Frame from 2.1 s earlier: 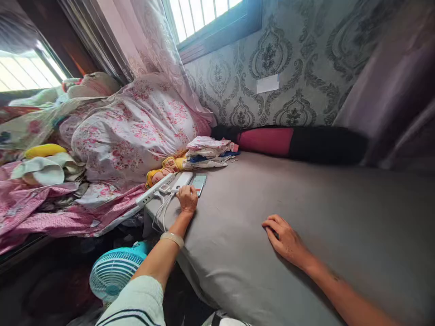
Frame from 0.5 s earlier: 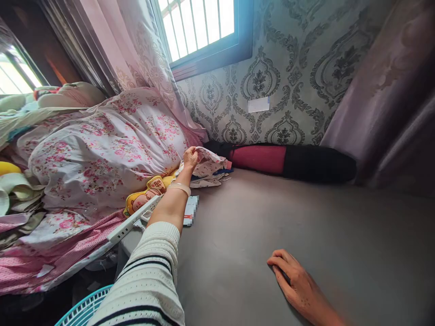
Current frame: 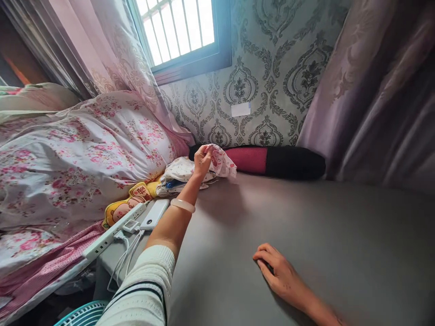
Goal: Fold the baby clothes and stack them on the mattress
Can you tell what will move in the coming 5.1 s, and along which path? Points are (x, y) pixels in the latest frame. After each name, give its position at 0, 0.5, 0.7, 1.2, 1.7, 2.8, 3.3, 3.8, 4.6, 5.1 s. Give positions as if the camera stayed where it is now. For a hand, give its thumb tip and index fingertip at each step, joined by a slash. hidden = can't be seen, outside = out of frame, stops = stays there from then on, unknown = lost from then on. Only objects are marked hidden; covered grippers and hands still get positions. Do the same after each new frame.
white baby shirt with pink print and cuffs: (220, 163) (247, 183) (253, 190) (275, 200) (285, 206) (282, 213) (260, 195) (278, 174) (276, 215) (294, 194)
left hand: (212, 147)/(213, 149) (247, 166)/(246, 168) (257, 173)/(257, 176) (267, 185)/(261, 185) (282, 209)/(273, 196) (253, 188)/(249, 187) (232, 140)/(230, 140) (245, 130)/(243, 132) (265, 158)/(260, 157) (267, 156)/(262, 156)
right hand: (259, 259)/(254, 264) (263, 206)/(259, 202) (270, 197)/(266, 190) (296, 190)/(294, 197) (314, 189)/(314, 193) (324, 192)/(316, 191) unknown

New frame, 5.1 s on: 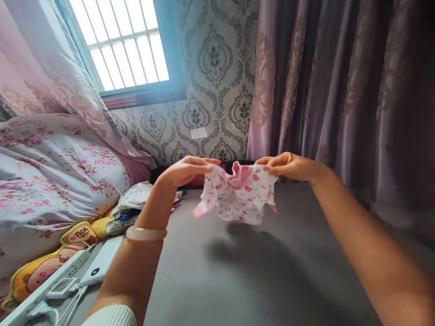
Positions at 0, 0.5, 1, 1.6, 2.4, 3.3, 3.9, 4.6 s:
white baby shirt with pink print and cuffs: (239, 196) (227, 199) (229, 182) (233, 194) (225, 249) (239, 267) (235, 247) (236, 251)
left hand: (215, 170)/(213, 170) (209, 158)/(207, 159) (207, 155)/(205, 159) (201, 159)/(202, 161) (186, 186)/(188, 185) (214, 210)/(215, 211) (214, 202)/(214, 204) (221, 204)/(220, 205)
right hand: (263, 170)/(262, 172) (260, 159)/(259, 160) (258, 151)/(257, 155) (264, 153)/(262, 155) (283, 176)/(277, 177) (255, 209)/(256, 210) (251, 202)/(252, 204) (242, 203)/(243, 202)

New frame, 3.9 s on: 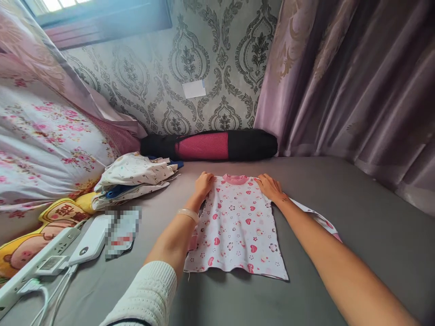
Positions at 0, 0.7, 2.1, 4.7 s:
left hand: (214, 178)/(214, 180) (222, 180)/(220, 181) (190, 204)/(197, 199) (165, 180)/(153, 176)
right hand: (257, 180)/(257, 181) (245, 180)/(247, 179) (271, 247)/(263, 234) (337, 194)/(334, 194)

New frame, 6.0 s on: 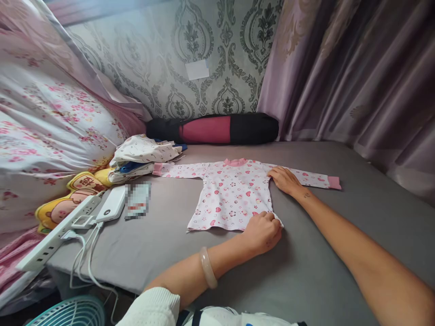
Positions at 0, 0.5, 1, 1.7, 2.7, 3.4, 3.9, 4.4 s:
left hand: (283, 229)/(277, 230) (204, 187)/(206, 191) (206, 187)/(206, 188) (202, 181)/(205, 178) (199, 212)/(200, 207) (248, 206)/(245, 195) (254, 210)/(249, 194) (264, 218)/(266, 204)
right hand: (274, 176)/(268, 178) (272, 185)/(272, 191) (265, 185)/(266, 189) (268, 187)/(263, 180) (272, 218)/(265, 213) (245, 186)/(241, 183) (242, 172)/(247, 166) (260, 163)/(257, 163)

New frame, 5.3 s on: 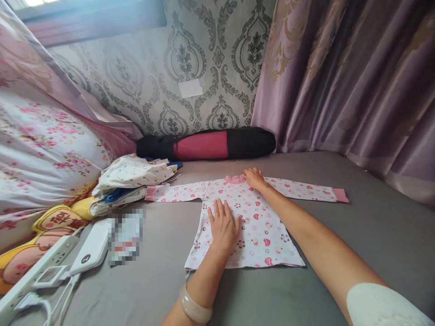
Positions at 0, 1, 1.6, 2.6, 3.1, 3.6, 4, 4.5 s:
left hand: (240, 216)/(227, 203) (231, 211)/(214, 202) (231, 210)/(213, 201) (242, 219)/(232, 204) (248, 213)/(245, 211) (276, 200)/(271, 194) (278, 198)/(272, 192) (272, 195)/(273, 197)
right hand: (245, 175)/(242, 176) (226, 176)/(226, 177) (232, 181)/(227, 173) (257, 192)/(257, 187) (284, 183)/(279, 180) (318, 186)/(314, 183) (333, 191)/(344, 191) (327, 194)/(338, 194)

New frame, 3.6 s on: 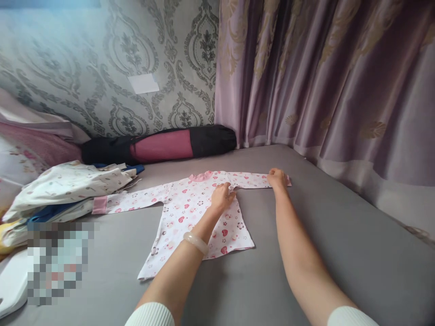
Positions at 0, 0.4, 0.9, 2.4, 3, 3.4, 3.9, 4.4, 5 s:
left hand: (234, 192)/(231, 187) (238, 190)/(233, 185) (232, 188)/(234, 189) (240, 185)/(233, 177) (205, 181)/(207, 182) (196, 184)/(197, 186) (194, 191)/(198, 188) (179, 187)/(183, 179) (178, 190)/(182, 184)
right hand: (270, 175)/(267, 172) (280, 177)/(289, 177) (277, 181)/(285, 180) (252, 150)/(255, 149) (231, 160)/(235, 159) (206, 185)/(206, 181) (234, 167)/(233, 166) (236, 169)/(236, 168) (209, 195)/(208, 187)

